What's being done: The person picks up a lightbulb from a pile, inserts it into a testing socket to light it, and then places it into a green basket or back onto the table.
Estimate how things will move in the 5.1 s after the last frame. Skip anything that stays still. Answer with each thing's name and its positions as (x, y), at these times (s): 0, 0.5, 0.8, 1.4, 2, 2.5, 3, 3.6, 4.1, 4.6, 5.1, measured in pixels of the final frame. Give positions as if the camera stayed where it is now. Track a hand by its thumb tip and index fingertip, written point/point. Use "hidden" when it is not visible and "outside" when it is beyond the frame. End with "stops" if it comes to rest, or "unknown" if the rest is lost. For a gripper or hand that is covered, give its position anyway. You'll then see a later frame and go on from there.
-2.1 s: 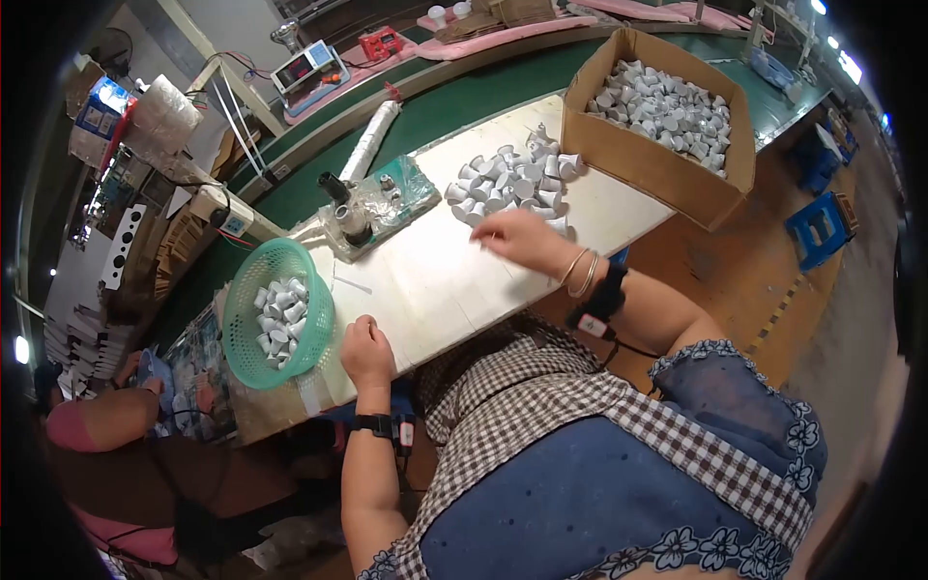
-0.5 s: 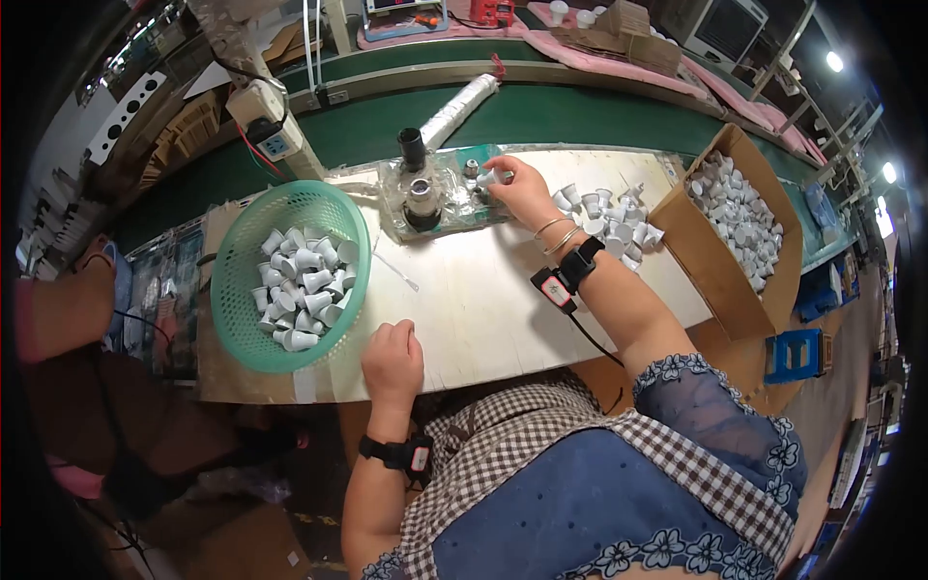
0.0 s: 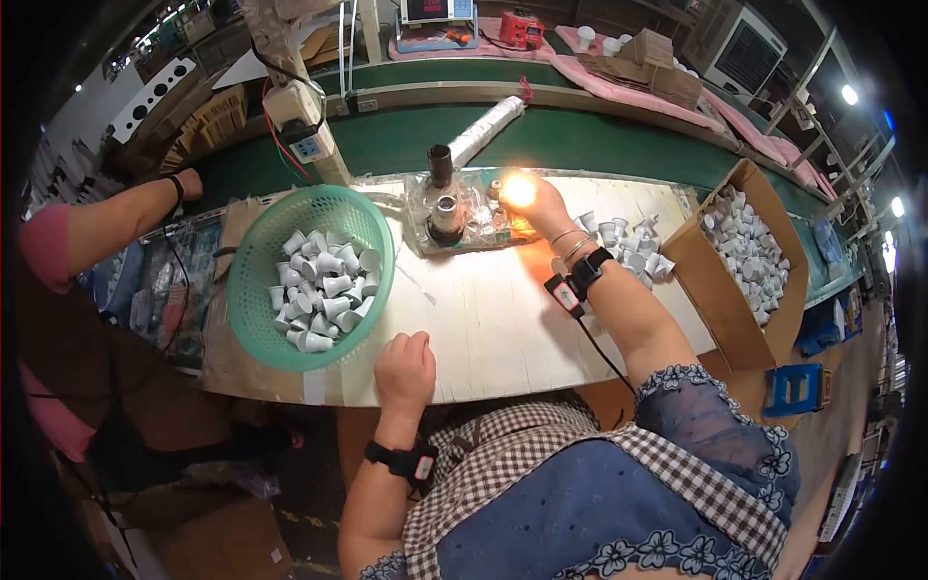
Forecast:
small white lightbulb: (518, 190) (519, 191) (490, 190) hidden hidden hidden hidden hidden hidden hidden hidden
small white lightbulb: hidden hidden hidden hidden (581, 195) (522, 195) (514, 191) (512, 193) (511, 194) (366, 222) hidden
right hand: (499, 193)/(505, 187) (504, 194)/(508, 190) (483, 204)/(483, 184) (558, 221)/(552, 215) (571, 202)/(568, 189) (514, 203)/(510, 188) (511, 201)/(506, 185) (503, 198)/(512, 184) (502, 201)/(508, 183) (373, 237)/(369, 181) (570, 217)/(566, 206)

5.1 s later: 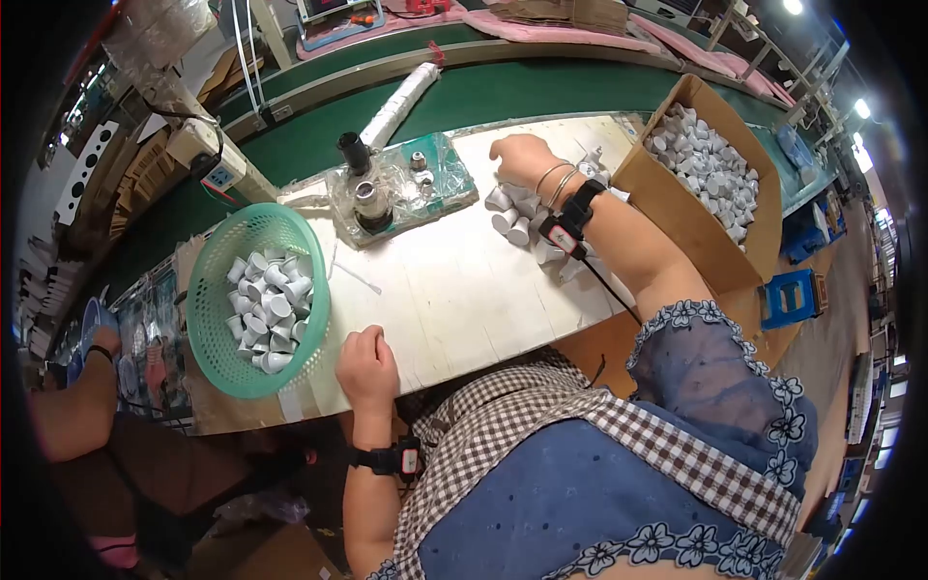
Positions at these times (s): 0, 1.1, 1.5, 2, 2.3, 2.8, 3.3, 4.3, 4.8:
small white lightbulb: hidden (434, 168) (436, 159) (436, 160) (397, 161) hidden hidden hidden hidden
small white lightbulb: hidden hidden hidden hidden hidden hidden (482, 187) (442, 155) (441, 157)
right hand: (503, 170)/(497, 159) (442, 173)/(425, 160) (423, 166)/(425, 153) (425, 163)/(425, 157) (395, 172)/(390, 157) (461, 178)/(458, 173) (486, 194)/(481, 185) (422, 166)/(435, 163) (421, 164)/(432, 165)

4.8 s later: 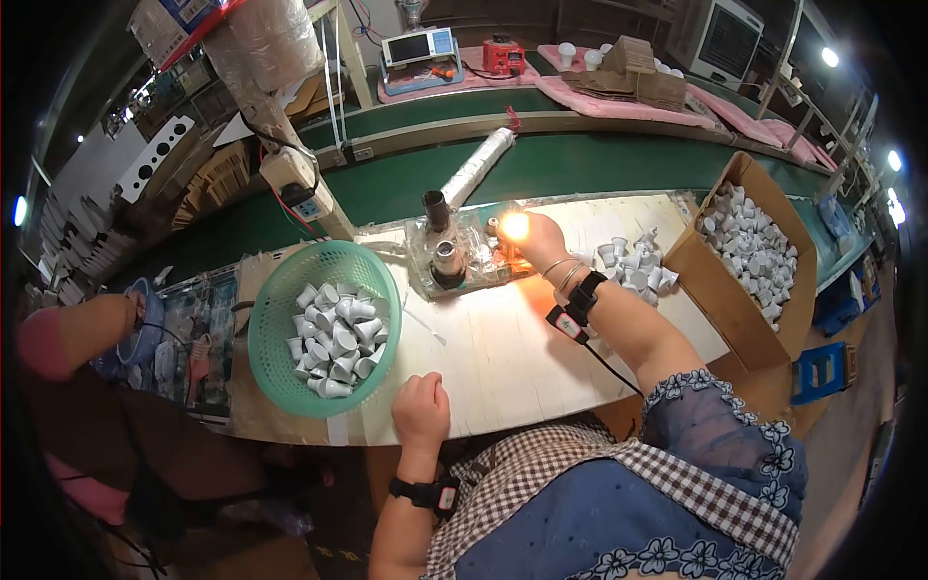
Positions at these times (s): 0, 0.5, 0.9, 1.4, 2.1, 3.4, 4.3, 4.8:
small white lightbulb: (515, 226) (384, 254) hidden hidden hidden hidden hidden hidden
small white lightbulb: hidden hidden hidden (570, 253) (508, 230) (400, 250) hidden hidden
right hand: (497, 230)/(505, 232) (385, 259)/(386, 241) (510, 232)/(503, 230) (579, 256)/(576, 250) (505, 240)/(505, 225) (402, 266)/(395, 226) (581, 273)/(574, 263) (595, 273)/(592, 268)

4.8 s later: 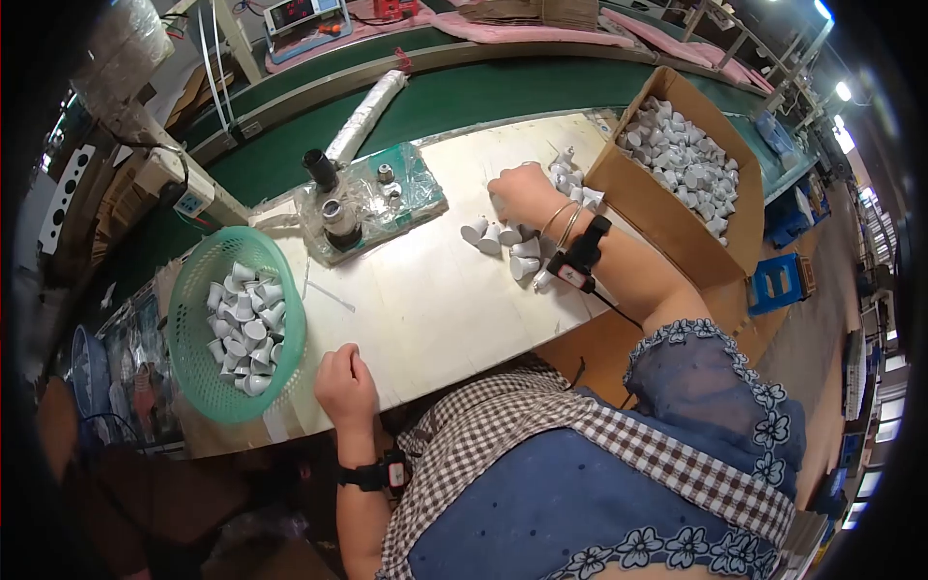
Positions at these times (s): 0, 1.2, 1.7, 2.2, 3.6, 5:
small white lightbulb: (496, 199) (384, 178) (381, 172) (381, 172) (401, 157) hidden
right hand: (509, 205)/(504, 200) (393, 182)/(392, 167) (399, 182)/(390, 169) (399, 182)/(387, 171) (389, 163)/(409, 178) (550, 269)/(561, 219)

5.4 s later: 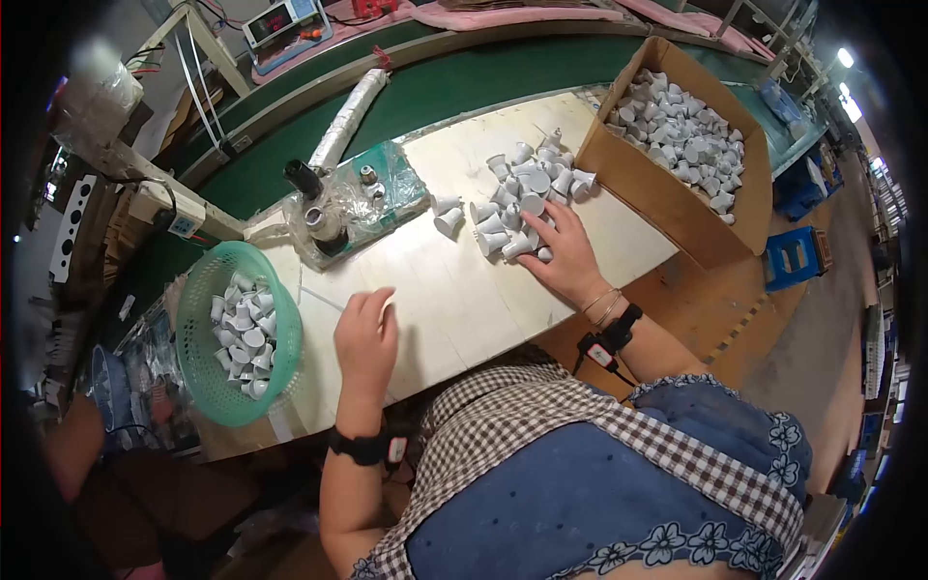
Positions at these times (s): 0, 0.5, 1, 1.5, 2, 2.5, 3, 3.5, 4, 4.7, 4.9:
small white lightbulb: (444, 203) (453, 199) (439, 196) (412, 214) (380, 178) (371, 167) (372, 164) (213, 299) hidden hidden hidden
small white lightbulb: (450, 223) (450, 223) (450, 223) (450, 223) (450, 223) hidden hidden hidden (412, 212) (345, 194) (347, 188)
left hand: (388, 310)/(390, 293) (451, 212)/(448, 194) (444, 207)/(435, 188) (393, 299)/(375, 275) (370, 336)/(369, 329) stops
right hand: (523, 259)/(527, 214) (522, 248)/(529, 207) (537, 240)/(547, 205) (415, 216)/(415, 201) (376, 179)/(387, 171) (363, 177)/(377, 176) (365, 173)/(376, 179) (223, 250)/(233, 239) (443, 214)/(434, 193) (381, 187)/(378, 169) (379, 185)/(380, 169)

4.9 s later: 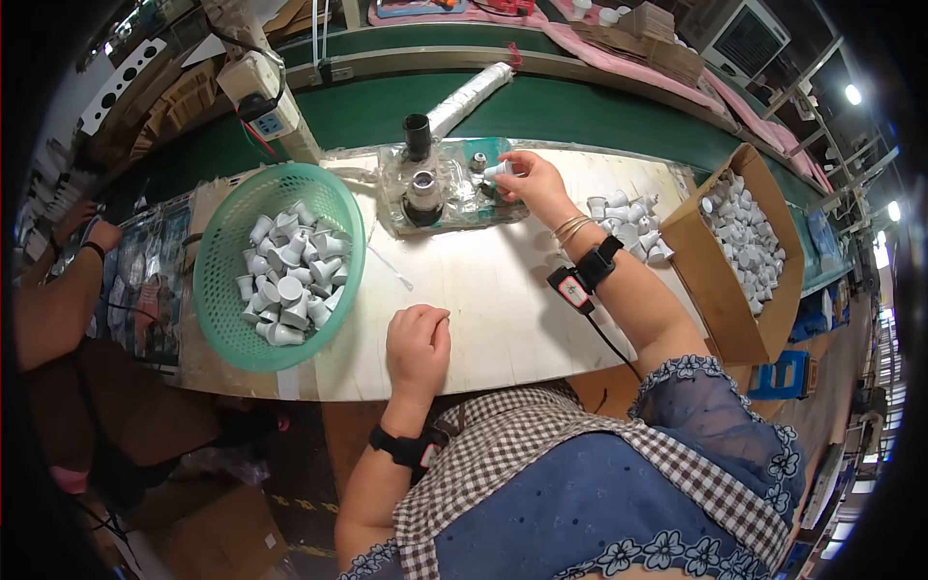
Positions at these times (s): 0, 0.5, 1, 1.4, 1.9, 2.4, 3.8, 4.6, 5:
small white lightbulb: (499, 173) (505, 164) (509, 161) (392, 166) hidden hidden hidden hidden hidden
small white lightbulb: hidden hidden hidden hidden hidden (545, 194) (505, 166) hidden hidden
right hand: (493, 178)/(496, 163) (488, 172)/(497, 161) (484, 168)/(495, 163) (388, 179)/(387, 142) (552, 225)/(550, 211) (539, 209)/(527, 186) (487, 166)/(492, 162) (544, 230)/(536, 219) (575, 252)/(565, 245)

